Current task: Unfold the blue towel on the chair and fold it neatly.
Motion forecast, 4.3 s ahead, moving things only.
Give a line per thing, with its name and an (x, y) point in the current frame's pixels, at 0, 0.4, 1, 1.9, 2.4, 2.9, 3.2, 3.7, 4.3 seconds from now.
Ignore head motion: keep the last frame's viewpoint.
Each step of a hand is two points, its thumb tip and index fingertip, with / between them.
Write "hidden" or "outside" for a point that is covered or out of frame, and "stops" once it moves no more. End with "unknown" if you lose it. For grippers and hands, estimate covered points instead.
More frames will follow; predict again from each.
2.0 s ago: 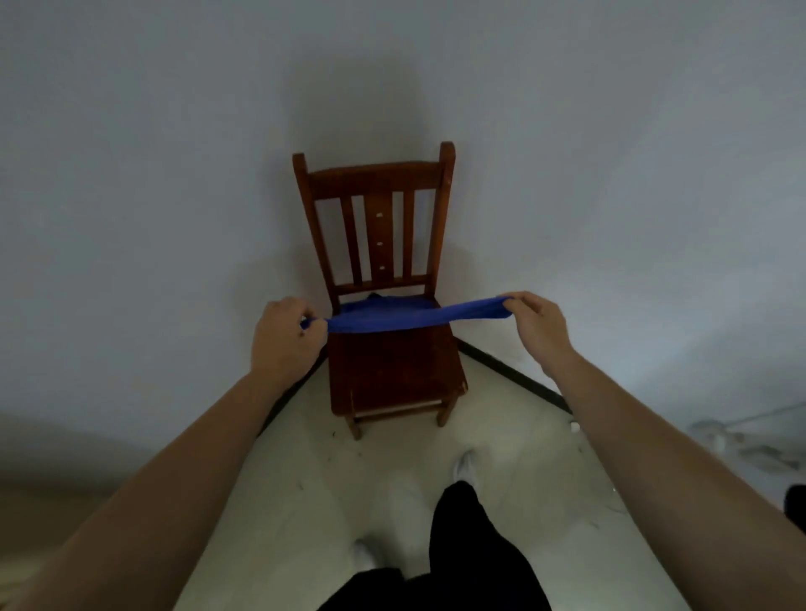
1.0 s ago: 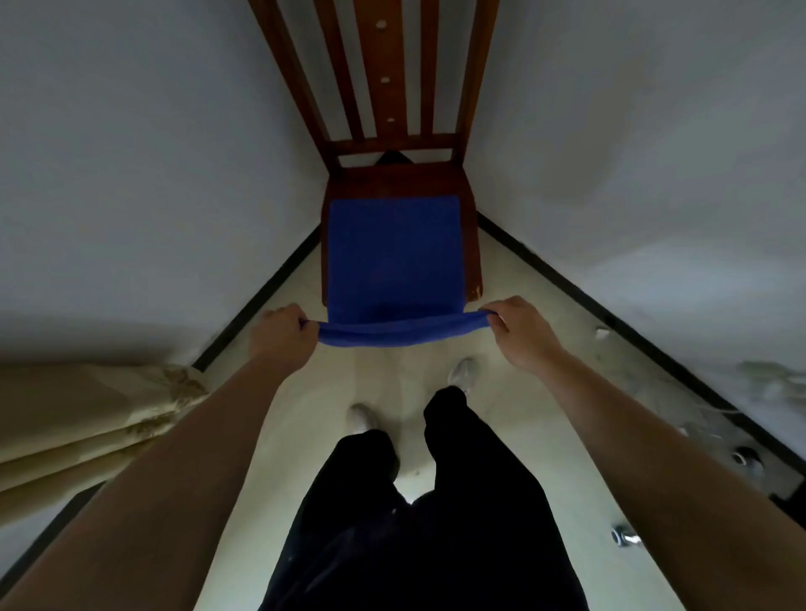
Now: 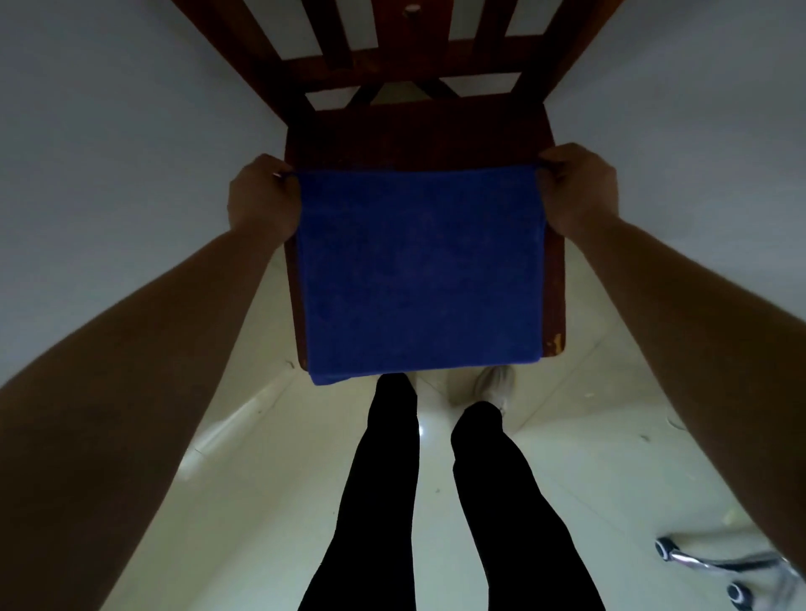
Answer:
blue towel: (422, 270) (423, 263) (425, 272) (426, 299) (417, 289) (414, 304) (416, 352) (414, 369) (414, 296)
left hand: (284, 172)/(285, 167) (309, 248)/(297, 255) (318, 364)/(313, 365) (298, 368)/(296, 363) (324, 390)/(316, 387) (337, 400)/(332, 401) (327, 455)/(321, 455) (289, 460)/(290, 459) (281, 259)/(288, 255)
right hand: (549, 167)/(546, 151) (535, 245)/(542, 244) (539, 341)/(546, 346) (540, 349)/(537, 350) (502, 389)/(506, 378) (505, 388)/(511, 389) (515, 444)/(519, 446) (565, 434)/(561, 428) (552, 234)/(547, 235)

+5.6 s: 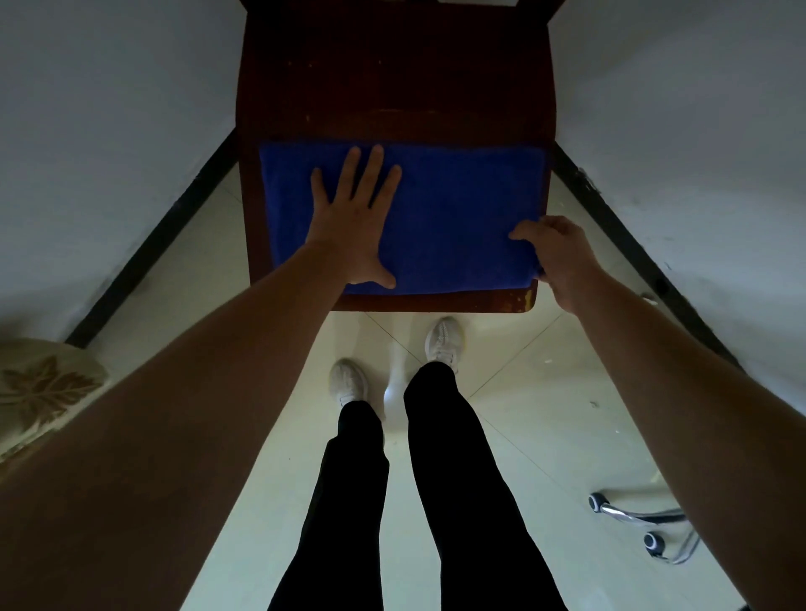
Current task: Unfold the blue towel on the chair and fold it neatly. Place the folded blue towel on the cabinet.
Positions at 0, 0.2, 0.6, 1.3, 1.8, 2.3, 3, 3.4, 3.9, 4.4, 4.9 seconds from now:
blue towel: (405, 218) (407, 218) (410, 219) (321, 215) (329, 227) (326, 233) hidden hidden hidden hidden outside
left hand: (394, 285)/(392, 166) (398, 287)/(401, 163) (406, 291)/(413, 163) (200, 203)/(241, 212) (295, 231)/(288, 240) (284, 248)/(288, 224) unknown
right hand: (512, 232)/(520, 226) (507, 231)/(513, 222) (505, 216)/(510, 205) (268, 267)/(275, 244) (365, 233)/(387, 222) (382, 241)/(372, 226) unknown

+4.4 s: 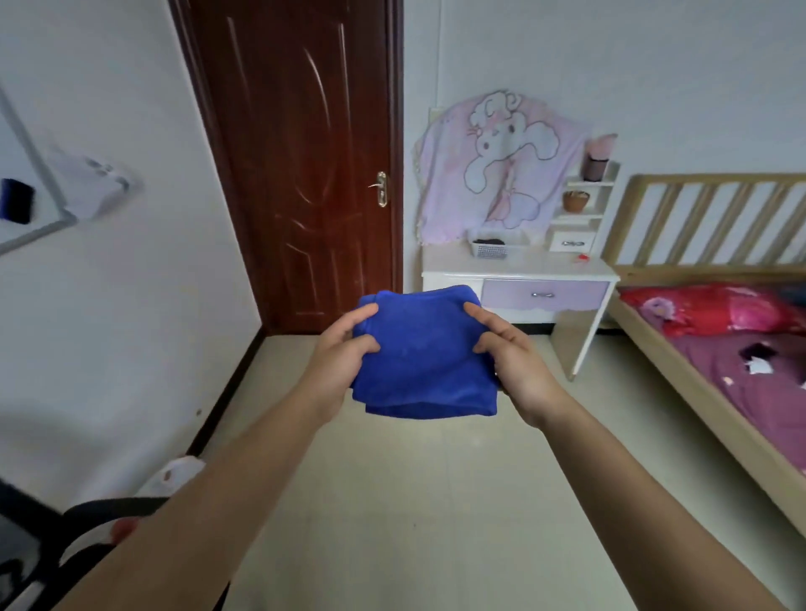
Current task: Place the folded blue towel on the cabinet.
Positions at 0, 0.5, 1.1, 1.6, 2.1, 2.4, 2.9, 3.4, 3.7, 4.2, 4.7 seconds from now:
blue towel: (424, 353) (542, 248) (503, 194) (509, 199) (500, 214) (494, 223) (490, 234) (491, 234) (503, 223) (503, 223) hidden
left hand: (377, 345)/(381, 304) (505, 254)/(509, 231) (481, 203)/(484, 191) (491, 206)/(495, 196) (485, 219)/(488, 213) (479, 228)/(482, 222) (480, 239)/(481, 230) (480, 238)/(482, 233) (508, 200)/(510, 200) (634, 174)/(638, 168) outside
right hand: (479, 346)/(461, 306) (570, 258)/(562, 233) (523, 200)/(518, 187) (525, 205)/(521, 197) (512, 219)/(509, 215) (506, 229)/(503, 225) (500, 240)/(499, 232) (503, 238)/(503, 229) (533, 206)/(538, 201) (664, 187)/(684, 182) outside

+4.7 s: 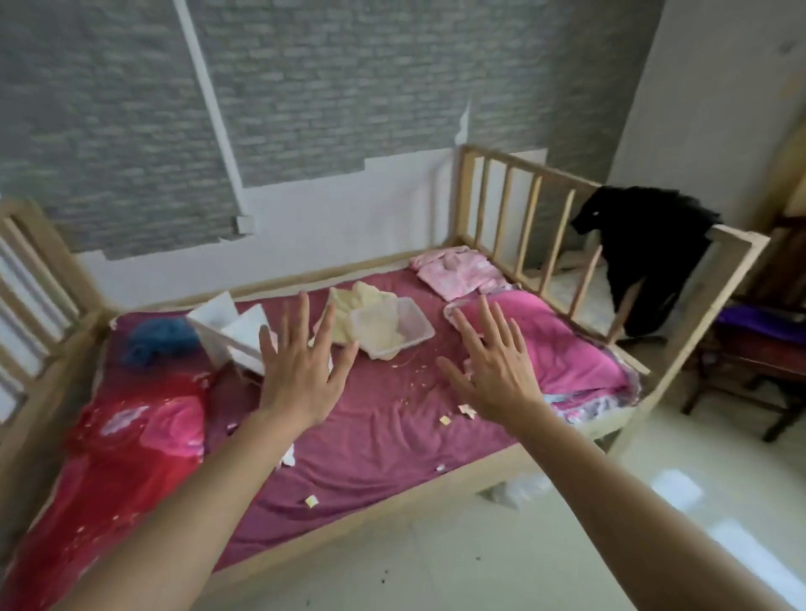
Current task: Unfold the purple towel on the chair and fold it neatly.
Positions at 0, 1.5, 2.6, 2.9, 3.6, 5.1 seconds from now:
purple towel: (763, 322) (763, 322) (763, 322) (763, 322) (774, 335) (774, 327)
left hand: (351, 342)/(329, 307) outside outside/(803, 244) (772, 290)/(759, 289) (764, 342)/(754, 345) (728, 308)/(721, 307)
right hand: (444, 356)/(460, 310) outside outside outside outside/(805, 355) (788, 311)/(782, 313)

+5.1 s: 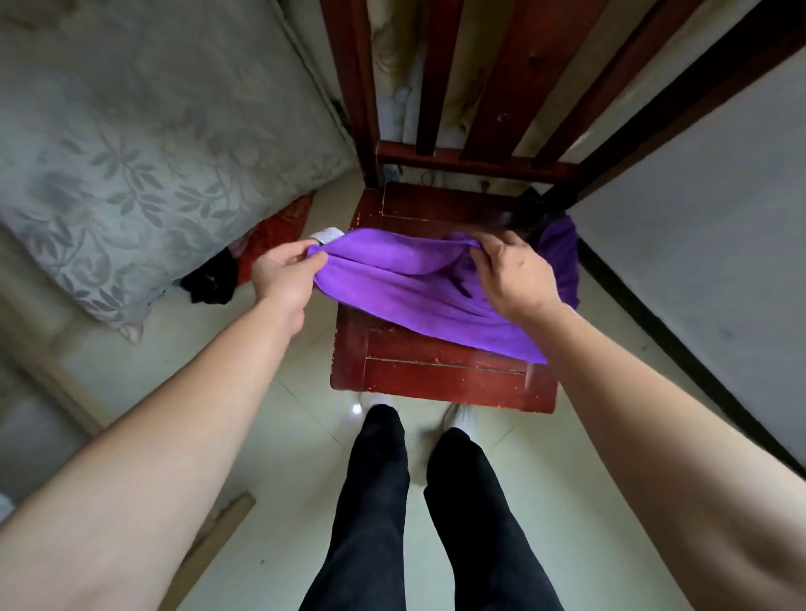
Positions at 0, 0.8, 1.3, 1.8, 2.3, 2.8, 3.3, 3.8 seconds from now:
purple towel: (441, 290) outside hidden hidden hidden hidden hidden hidden

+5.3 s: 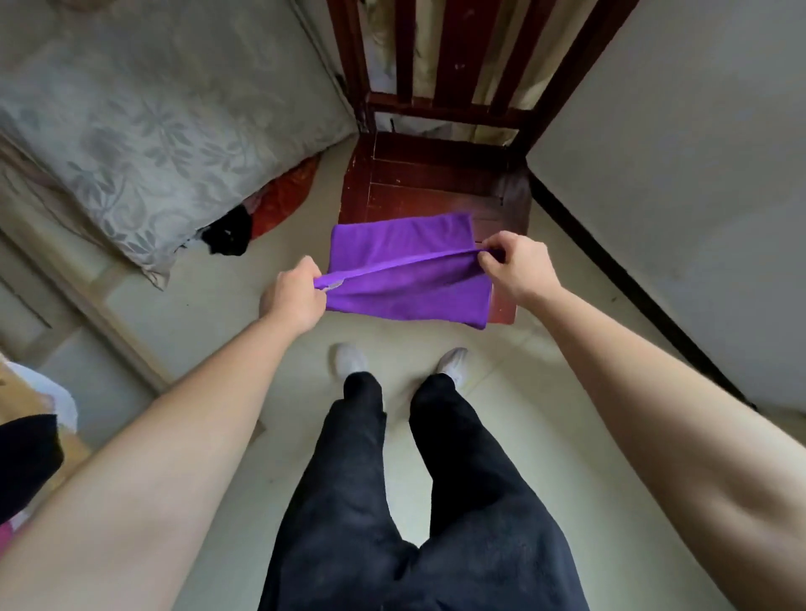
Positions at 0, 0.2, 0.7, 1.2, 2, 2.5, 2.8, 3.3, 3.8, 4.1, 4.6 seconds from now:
purple towel: (408, 271) (403, 267) (403, 270) (407, 245) (455, 193) (443, 200) (445, 197) (446, 185) (461, 111) (455, 131) (425, 252)
left hand: (310, 289)/(316, 283) (320, 257)/(325, 253) (338, 252)/(336, 244) (333, 203)/(332, 199) (346, 180)/(348, 184) (327, 167)/(331, 178) (332, 167)/(327, 175) (329, 164)/(319, 177) (324, 37)/(329, 36) (343, 159)/(338, 147) (349, 326)/(351, 322)
right hand: (484, 253)/(482, 250) (470, 235)/(465, 229) (451, 241)/(453, 219) (487, 215)/(498, 203) (568, 173)/(572, 164) (569, 189)/(574, 182) (570, 166)/(577, 156) (578, 167)/(579, 164) (640, 44)/(643, 40) (585, 153)/(603, 150) (505, 331)/(508, 329)

